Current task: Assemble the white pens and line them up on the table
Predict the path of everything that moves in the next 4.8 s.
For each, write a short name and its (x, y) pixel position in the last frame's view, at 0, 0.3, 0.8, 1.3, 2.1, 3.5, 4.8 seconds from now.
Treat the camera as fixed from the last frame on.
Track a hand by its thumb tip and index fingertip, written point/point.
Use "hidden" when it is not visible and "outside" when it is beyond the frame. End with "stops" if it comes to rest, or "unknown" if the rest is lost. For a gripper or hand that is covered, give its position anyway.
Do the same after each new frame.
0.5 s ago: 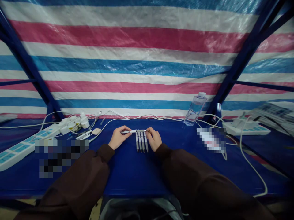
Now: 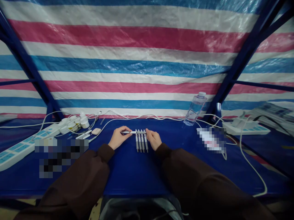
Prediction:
white pen with grey grip: (134, 132) (134, 132) (134, 132) (134, 133) (134, 132) (117, 137) (118, 137)
left hand: (132, 133)/(131, 132) (132, 133)/(132, 132) (132, 133)/(131, 132) (132, 133)/(132, 132) (134, 134)/(133, 132) (111, 122)/(111, 132) (113, 123)/(112, 132)

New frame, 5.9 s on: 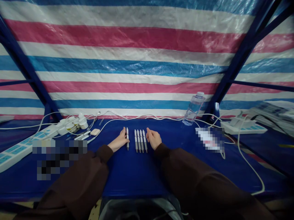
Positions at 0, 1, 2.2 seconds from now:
left hand: (131, 140)/(130, 129) (131, 140)/(133, 134) (135, 141)/(132, 134)

